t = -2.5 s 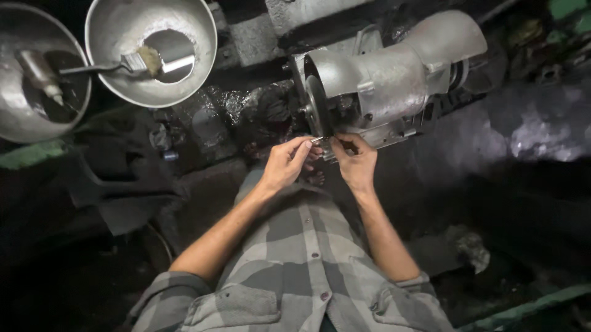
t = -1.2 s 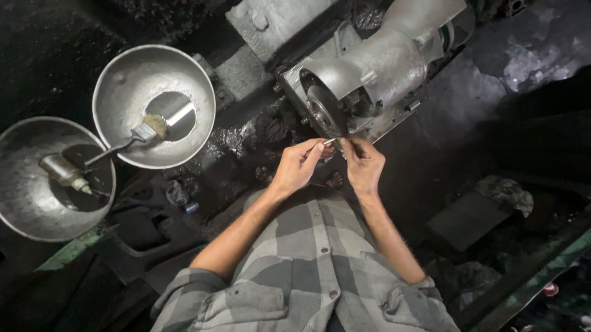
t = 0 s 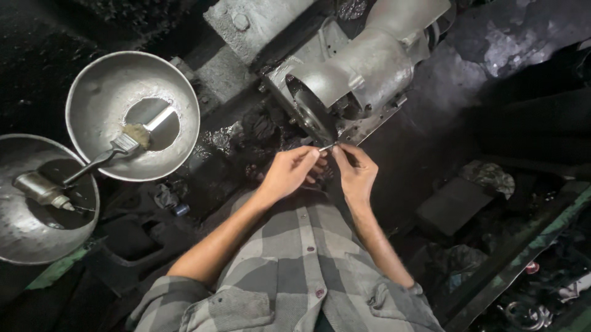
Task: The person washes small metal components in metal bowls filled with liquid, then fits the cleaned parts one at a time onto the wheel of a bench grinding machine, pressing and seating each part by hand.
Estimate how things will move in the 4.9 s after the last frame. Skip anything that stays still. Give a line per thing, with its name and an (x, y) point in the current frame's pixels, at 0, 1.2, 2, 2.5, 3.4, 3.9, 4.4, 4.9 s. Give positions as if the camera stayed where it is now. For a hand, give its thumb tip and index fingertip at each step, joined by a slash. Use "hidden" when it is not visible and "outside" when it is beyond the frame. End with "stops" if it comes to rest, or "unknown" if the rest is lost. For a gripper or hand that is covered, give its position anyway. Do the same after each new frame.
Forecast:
left hand: (315, 154)/(323, 153) (312, 149)/(323, 145) (316, 150)/(327, 150) (317, 149)/(328, 145) (309, 148)/(318, 148) (313, 159)/(325, 157) (320, 147)/(333, 144) (312, 148)/(325, 145)
right hand: (336, 150)/(339, 145) (333, 143)/(336, 139) (336, 146)/(338, 139) (338, 140)/(341, 133) (328, 146)/(331, 141) (335, 156)/(337, 150) (341, 137)/(342, 131) (334, 142)/(335, 140)

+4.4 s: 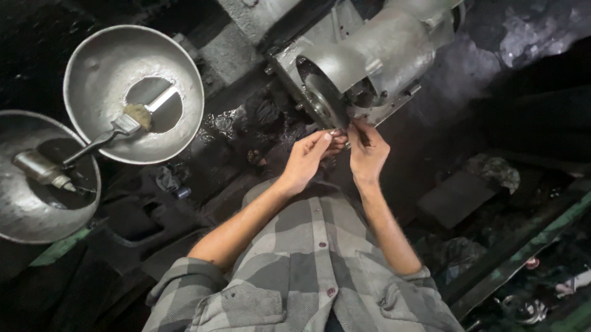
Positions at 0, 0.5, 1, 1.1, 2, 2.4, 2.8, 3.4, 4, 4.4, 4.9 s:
small metal engine valve: (337, 132) (332, 132) (323, 143) (324, 143) (333, 132) (330, 129) (324, 142) (336, 130) (331, 131) (325, 142) (339, 129)
left hand: (328, 133)/(342, 131) (320, 135)/(334, 132) (311, 153)/(318, 147) (313, 155)/(318, 147) (321, 138)/(336, 136) (320, 134)/(332, 132) (315, 148)/(322, 144) (326, 135)/(340, 131) (320, 137)/(334, 133) (317, 150)/(321, 145) (332, 132)/(345, 130)
right hand: (350, 124)/(352, 118) (343, 129)/(344, 126) (332, 146)/(335, 137) (335, 145)/(337, 137) (345, 131)/(349, 129) (340, 132)/(342, 128) (334, 143)/(336, 137) (349, 125)/(351, 119) (344, 131)/(346, 126) (337, 142)/(339, 138) (353, 124)/(355, 118)

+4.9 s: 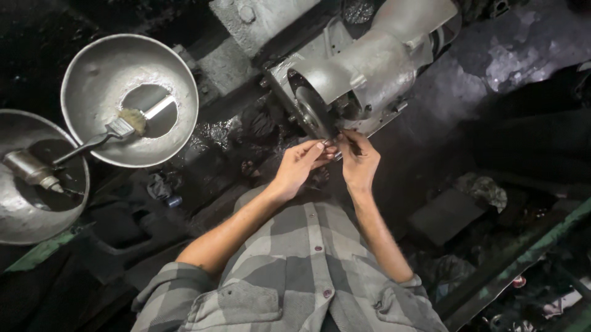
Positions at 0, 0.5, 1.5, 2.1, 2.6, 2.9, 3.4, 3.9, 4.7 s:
small metal engine valve: (328, 141) (323, 142) (328, 140) (319, 142) (321, 151) (330, 143) (319, 142) (309, 168) (328, 175)
left hand: (321, 143)/(333, 143) (312, 145)/(326, 142) (320, 143)/(332, 147) (308, 146)/(321, 145) (309, 158)/(315, 158) (321, 145)/(333, 147) (310, 147)/(322, 144) (298, 180)/(299, 171) (319, 192)/(320, 179)
right hand: (341, 137)/(343, 132) (334, 141)/(336, 138) (342, 138)/(344, 130) (329, 142)/(332, 140) (328, 154)/(330, 147) (343, 139)/(345, 133) (330, 141)/(332, 138) (324, 171)/(322, 163) (345, 175)/(341, 167)

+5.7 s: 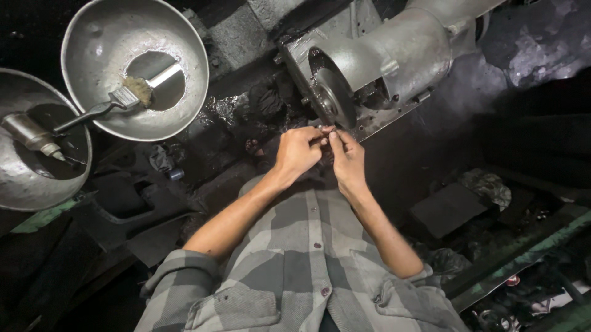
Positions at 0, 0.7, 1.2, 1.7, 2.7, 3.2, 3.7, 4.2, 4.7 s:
small metal engine valve: (325, 134) (329, 133) (330, 133) (330, 131) (332, 130) (348, 137) (338, 138) (333, 132) (333, 130)
left hand: (318, 139)/(326, 132) (327, 137)/(333, 129) (329, 140)/(336, 127) (329, 137)/(336, 130) (334, 134)/(337, 131) (347, 142)/(354, 142) (335, 148)/(335, 141) (334, 140)/(334, 138) (335, 137)/(337, 140)
right hand: (330, 132)/(322, 129) (334, 132)/(329, 127) (335, 132)/(331, 127) (334, 130)/(331, 126) (336, 129)/(335, 125) (345, 141)/(349, 136) (338, 143)/(338, 135) (338, 131)/(332, 127) (336, 131)/(333, 127)

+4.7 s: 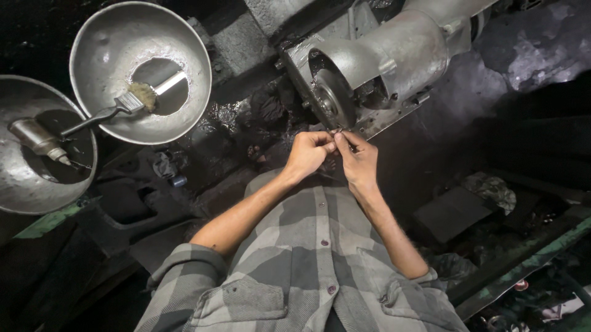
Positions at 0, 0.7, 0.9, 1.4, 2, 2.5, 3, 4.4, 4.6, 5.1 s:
small metal engine valve: (333, 135) (335, 134) (335, 134) (343, 154) (340, 142) (329, 136) (329, 133) (338, 131) (345, 134) (344, 144)
left hand: (336, 141)/(338, 145) (338, 140)/(343, 144) (339, 140)/(345, 144) (345, 156)/(349, 155) (334, 155)/(336, 148) (329, 144)/(326, 139) (326, 141)/(324, 139) (331, 143)/(339, 143) (342, 145)/(349, 146) (341, 149)/(342, 144)
right hand: (337, 135)/(333, 131) (337, 135)/(337, 131) (338, 136)/(339, 131) (342, 156)/(349, 151) (336, 148)/(337, 141) (336, 133)/(326, 130) (334, 133)/(327, 130) (338, 134)/(339, 131) (343, 138)/(349, 136) (341, 147)/(346, 141)

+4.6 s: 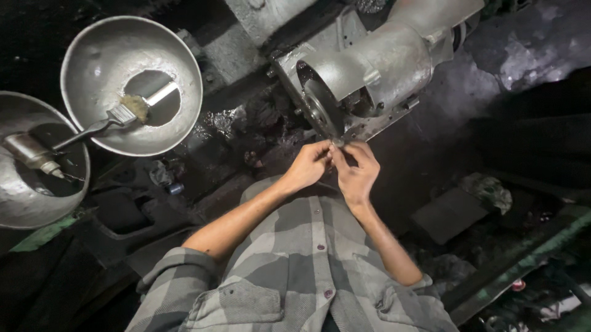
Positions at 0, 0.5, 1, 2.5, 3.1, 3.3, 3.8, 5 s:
small metal engine valve: (335, 144) (334, 154) (324, 144) (335, 151) (333, 154) (333, 160) (339, 146) (345, 143)
left hand: (333, 154)/(340, 155) (332, 159)/(332, 154) (323, 151)/(321, 149) (339, 151)/(345, 153) (323, 159)/(323, 135) (322, 165)/(323, 138) (337, 150)/(341, 149) (338, 143)/(341, 142)
right hand: (333, 148)/(339, 146) (332, 157)/(336, 151) (327, 145)/(321, 141) (335, 154)/(340, 148) (338, 167)/(347, 155) (335, 169)/(343, 153) (345, 156)/(349, 147) (346, 148)/(351, 141)

